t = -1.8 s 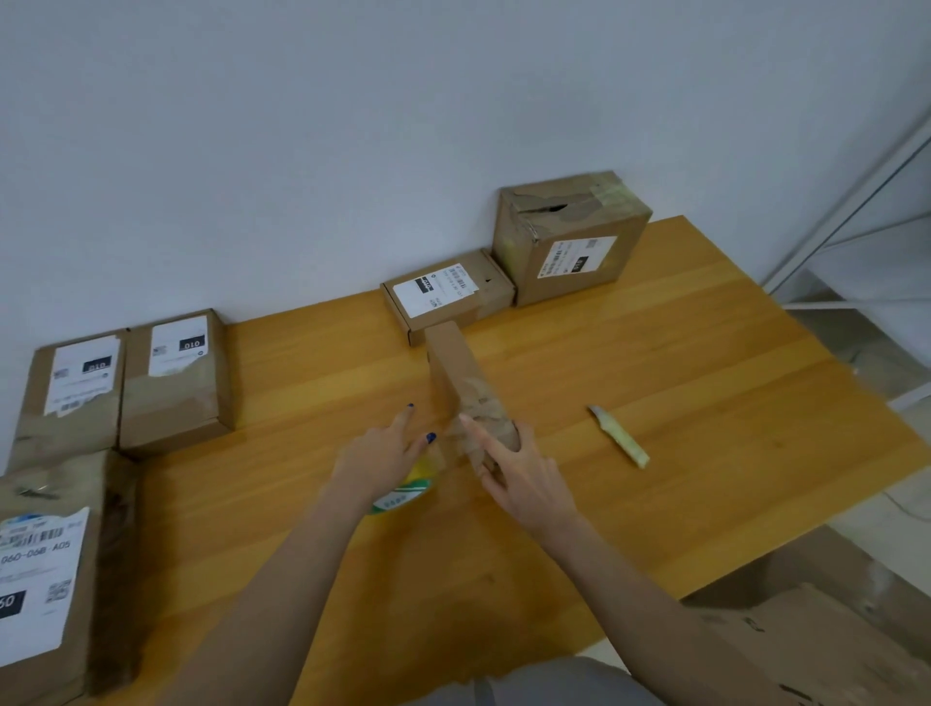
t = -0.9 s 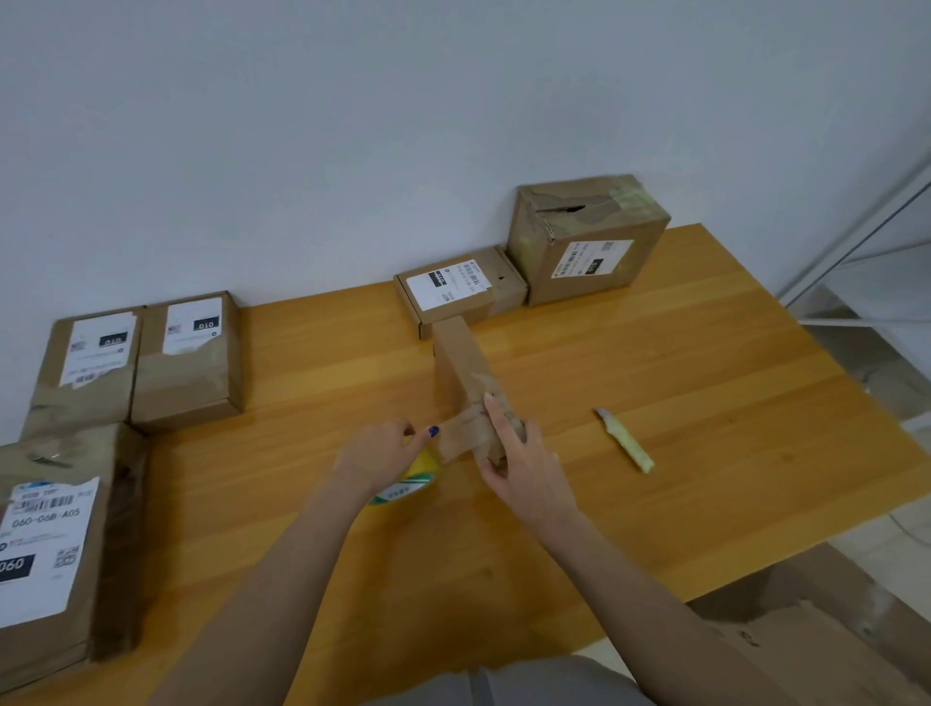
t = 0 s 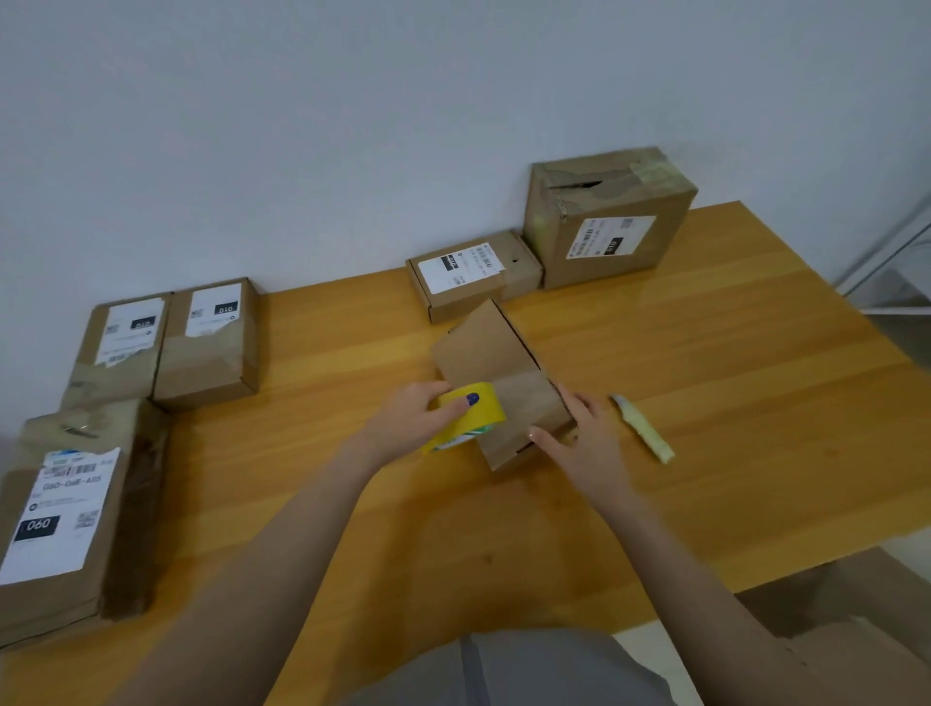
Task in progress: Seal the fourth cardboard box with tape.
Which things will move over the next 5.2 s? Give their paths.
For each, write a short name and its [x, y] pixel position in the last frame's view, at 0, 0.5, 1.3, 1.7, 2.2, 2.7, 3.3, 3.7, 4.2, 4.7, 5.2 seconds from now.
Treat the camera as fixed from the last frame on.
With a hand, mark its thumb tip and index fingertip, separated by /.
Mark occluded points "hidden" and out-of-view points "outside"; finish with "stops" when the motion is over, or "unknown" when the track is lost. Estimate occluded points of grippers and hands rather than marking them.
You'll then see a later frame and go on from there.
yellow roll of packing tape: [465, 416] [498, 401] [440, 452] [439, 451] [442, 454] [442, 453] [438, 455] stops
left hand: [469, 395]/[460, 420] [515, 363]/[490, 391] [465, 401]/[432, 423] [460, 400]/[427, 428] [457, 401]/[436, 425] [461, 401]/[436, 421] [462, 402]/[432, 425] [457, 407]/[429, 425] [458, 406]/[422, 428] [455, 401]/[423, 427] [458, 404]/[438, 437]
right hand: [528, 425]/[558, 374] [491, 445]/[591, 379] [489, 447]/[571, 387] [489, 445]/[568, 378] [488, 447]/[566, 377] [487, 446]/[535, 371] [484, 447]/[532, 371] [484, 446]/[524, 380] [483, 446]/[498, 389] [481, 448]/[472, 400] [477, 455]/[464, 405]

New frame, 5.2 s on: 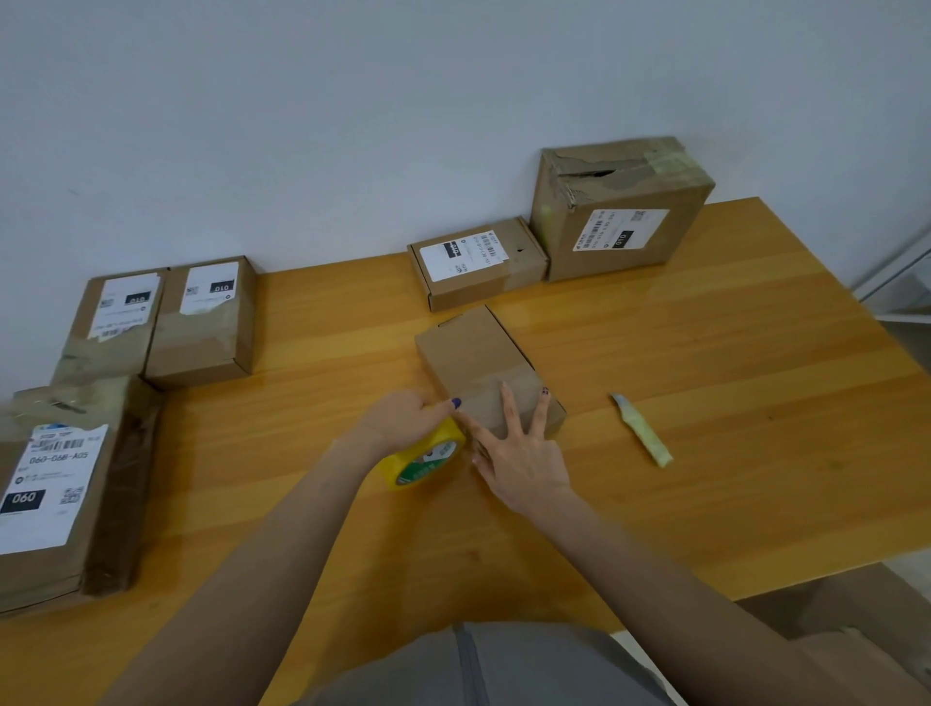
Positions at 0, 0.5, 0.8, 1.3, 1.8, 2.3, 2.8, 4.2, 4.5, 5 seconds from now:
small flat cardboard box with white label: [487, 374] [483, 374] [476, 356] [494, 339] [503, 344] [501, 344] [498, 341] [484, 368] [475, 369] [474, 370]
yellow roll of packing tape: [423, 451] [423, 441] [441, 381] [503, 341] [470, 371] [465, 381] [465, 385] [516, 377] [446, 426] [444, 439]
left hand: [450, 398]/[428, 430] [438, 412]/[413, 439] [431, 342]/[437, 367] [505, 292]/[502, 319] [490, 316]/[470, 345] [474, 330]/[461, 362] [476, 336]/[461, 364] [525, 336]/[497, 372] [471, 374]/[435, 404] [466, 400]/[458, 421]
right hand: [468, 451]/[457, 399] [475, 444]/[514, 370] [488, 400]/[513, 362] [505, 388]/[529, 362] [513, 380]/[548, 326] [509, 382]/[527, 326] [509, 381]/[500, 332] [478, 436]/[559, 374] [474, 438]/[556, 374] [472, 442]/[553, 373]

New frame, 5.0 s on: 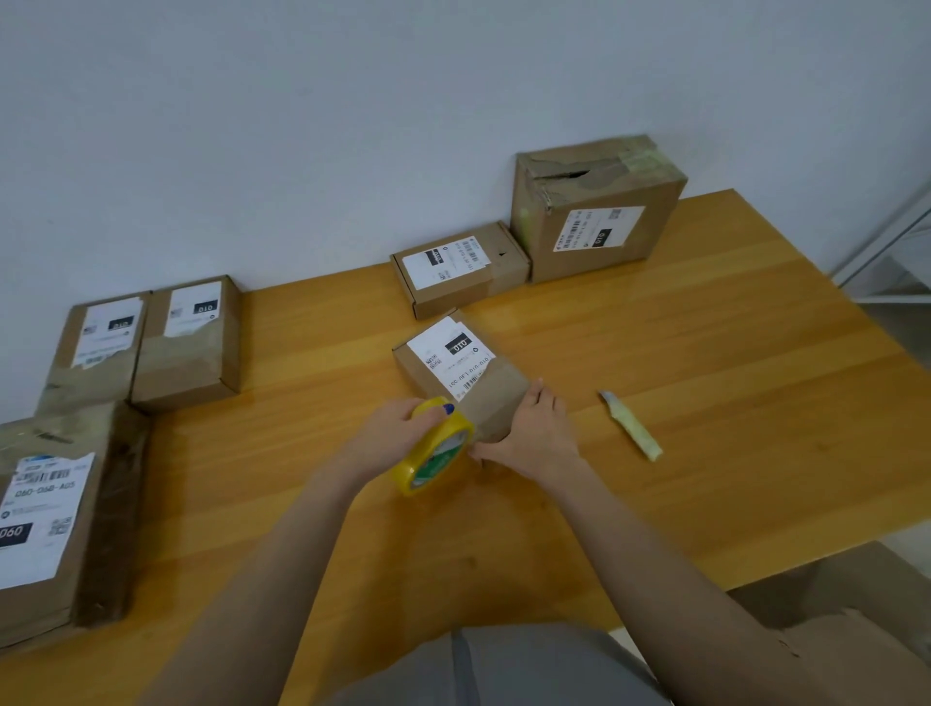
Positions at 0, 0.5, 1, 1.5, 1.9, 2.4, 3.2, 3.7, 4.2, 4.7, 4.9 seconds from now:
small flat cardboard box with white label: [461, 376] [453, 378] [456, 378] [454, 383] [449, 386] [444, 392] [423, 395] [423, 373] [437, 360] stops
yellow roll of packing tape: [433, 447] [415, 466] [415, 468] [416, 469] [415, 471] [417, 483] [416, 484] [419, 397] [456, 353] [442, 388] [437, 396]
left hand: [453, 406]/[447, 427] [433, 420]/[417, 444] [433, 421]/[416, 444] [432, 420]/[422, 434] [433, 420]/[418, 434] [432, 429]/[419, 452] [431, 428]/[417, 456] [404, 373]/[410, 396] [437, 311]/[444, 343] [419, 348]/[422, 378] [413, 355]/[415, 388]
right hand: [463, 448]/[540, 374] [460, 449]/[527, 359] [458, 444]/[482, 371] [457, 447]/[453, 397] [474, 452]/[431, 411] [467, 463]/[469, 388] [460, 461]/[439, 395] [462, 401]/[469, 391] [472, 394]/[494, 377] [476, 396]/[499, 388] [473, 393]/[493, 382]

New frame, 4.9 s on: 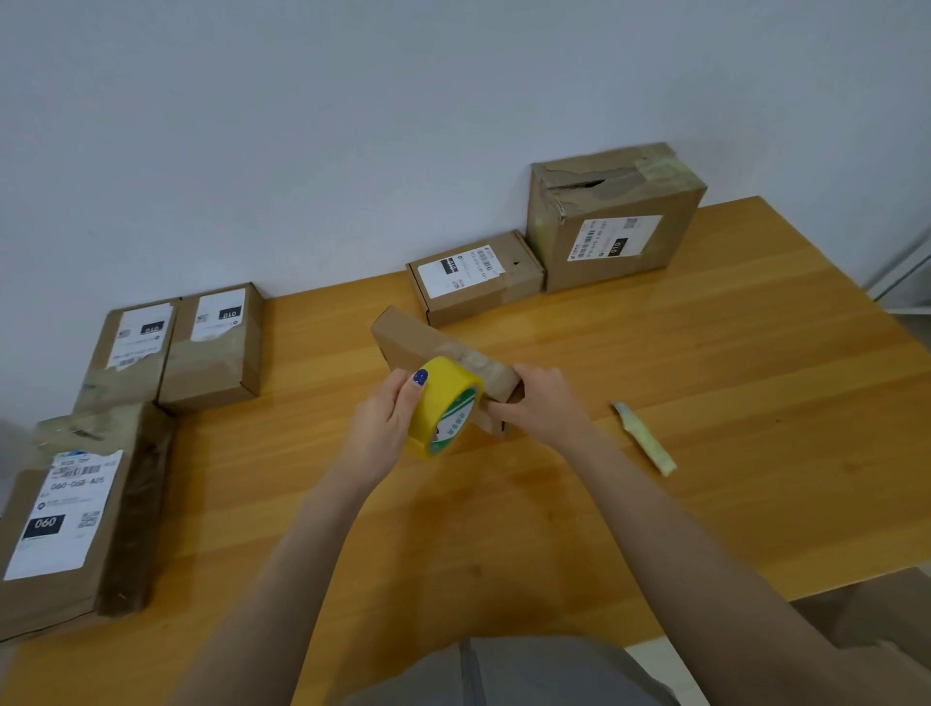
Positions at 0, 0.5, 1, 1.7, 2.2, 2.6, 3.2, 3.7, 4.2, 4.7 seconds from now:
small flat cardboard box with white label: [447, 367] [443, 371] [440, 370] [440, 365] [440, 364] [444, 368] [473, 372] [472, 371] [472, 374] [469, 379]
yellow roll of packing tape: [444, 406] [442, 412] [437, 443] [450, 433] [452, 433] [449, 436] [493, 392] [503, 385] [465, 433] [427, 488]
left hand: [420, 365]/[423, 397] [418, 373]/[423, 394] [421, 404]/[422, 433] [438, 395]/[431, 415] [434, 395]/[431, 416] [432, 398]/[431, 419] [483, 361]/[476, 390] [509, 365]/[511, 382] [485, 393]/[458, 419] [447, 437]/[414, 456]
right hand: [482, 403]/[503, 393] [480, 403]/[506, 394] [479, 401]/[478, 338] [486, 416]/[449, 355] [483, 412]/[473, 333] [486, 408]/[463, 348] [487, 447]/[555, 363] stops

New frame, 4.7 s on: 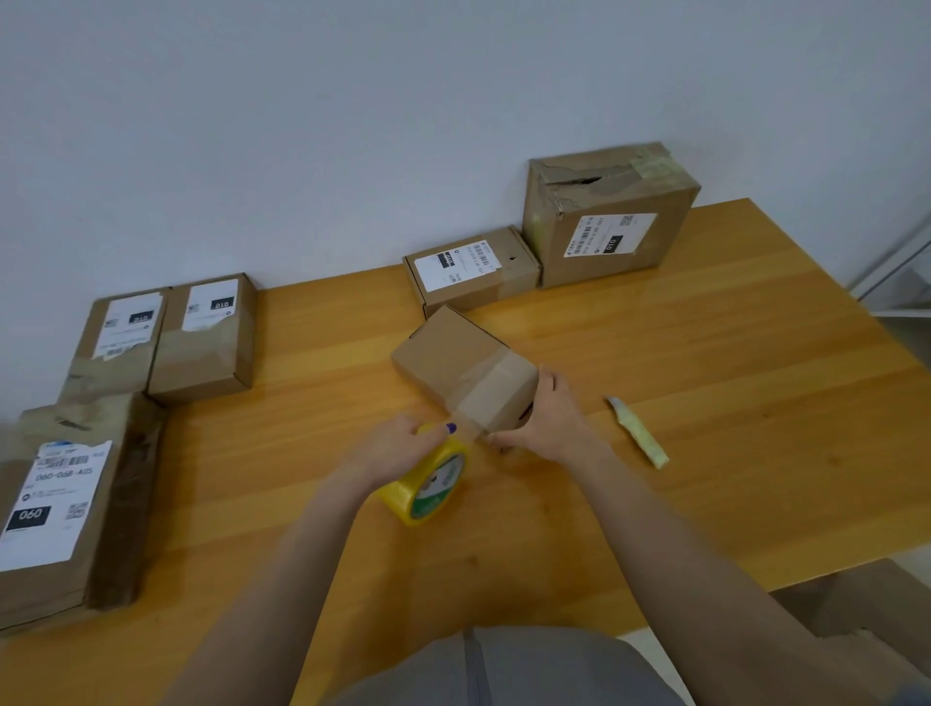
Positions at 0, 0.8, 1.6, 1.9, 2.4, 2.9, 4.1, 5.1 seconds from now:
small flat cardboard box with white label: [465, 371] [461, 377] [459, 377] [460, 377] [459, 380] [461, 382] [440, 372] [478, 345]
yellow roll of packing tape: [425, 477] [430, 496] [431, 497] [430, 500] [431, 503] [430, 504] [436, 456] [480, 386]
left hand: [445, 427]/[412, 446] [452, 440]/[417, 459] [454, 437]/[431, 458] [451, 439]/[429, 458] [453, 441]/[430, 468] [455, 437]/[431, 469] [451, 407]/[435, 421] [493, 361]/[483, 384]
right hand: [483, 434]/[547, 359] [484, 442]/[544, 360] [484, 443]/[543, 360] [486, 444]/[516, 352] [484, 442]/[484, 376] [496, 442]/[450, 409] [480, 421]/[507, 369] [489, 294]/[507, 339]

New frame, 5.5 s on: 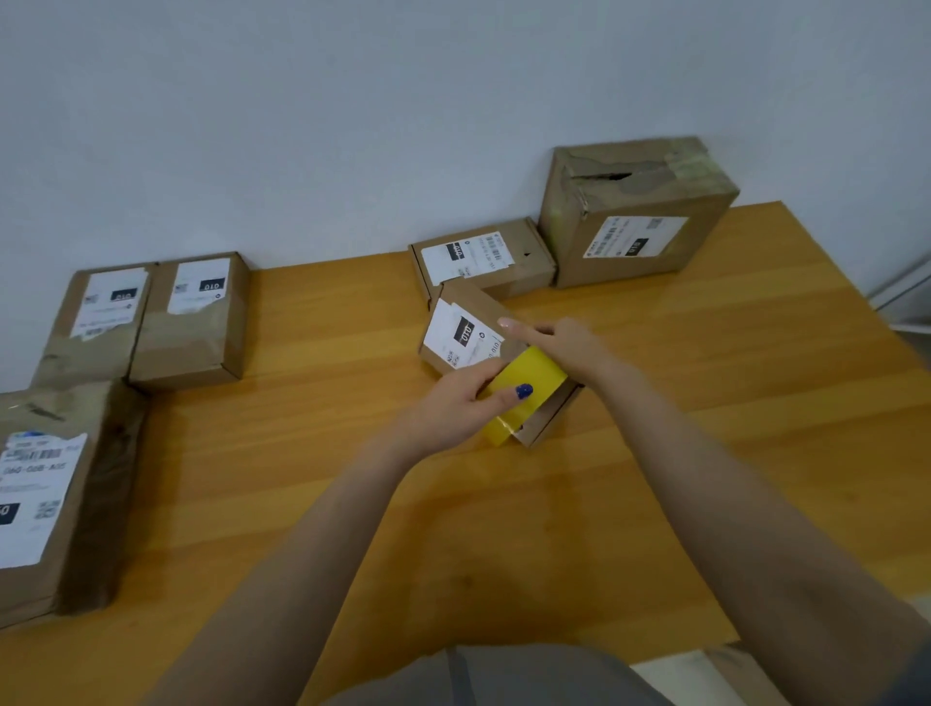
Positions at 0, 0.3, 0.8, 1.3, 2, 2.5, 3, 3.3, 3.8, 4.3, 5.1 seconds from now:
small flat cardboard box with white label: [499, 358] [495, 367] [506, 370] [479, 384] [502, 395] [506, 371] [496, 364] [532, 400] [541, 417] [540, 417] [535, 427]
yellow roll of packing tape: [522, 393] [518, 404] [481, 425] [431, 457] [387, 474] [377, 463] [388, 464] [422, 501] [459, 505] [450, 517] [401, 543]
left hand: [528, 385]/[525, 392] [527, 398]/[526, 405] [497, 395]/[477, 414] [454, 411]/[422, 443] [412, 410]/[369, 439] [391, 412]/[361, 451] [392, 411]/[362, 453] [423, 422]/[413, 470] [479, 462]/[465, 468] [476, 467]/[466, 458] [443, 479]/[431, 491]
right hand: [499, 320]/[514, 347] [491, 338]/[537, 353] [509, 335]/[532, 363] [508, 349]/[511, 387] [533, 357]/[534, 416] [534, 329]/[542, 388] [531, 313]/[523, 365] [556, 359]/[558, 404] [520, 390]/[560, 361] [527, 391]/[551, 358] [635, 436]/[668, 431]

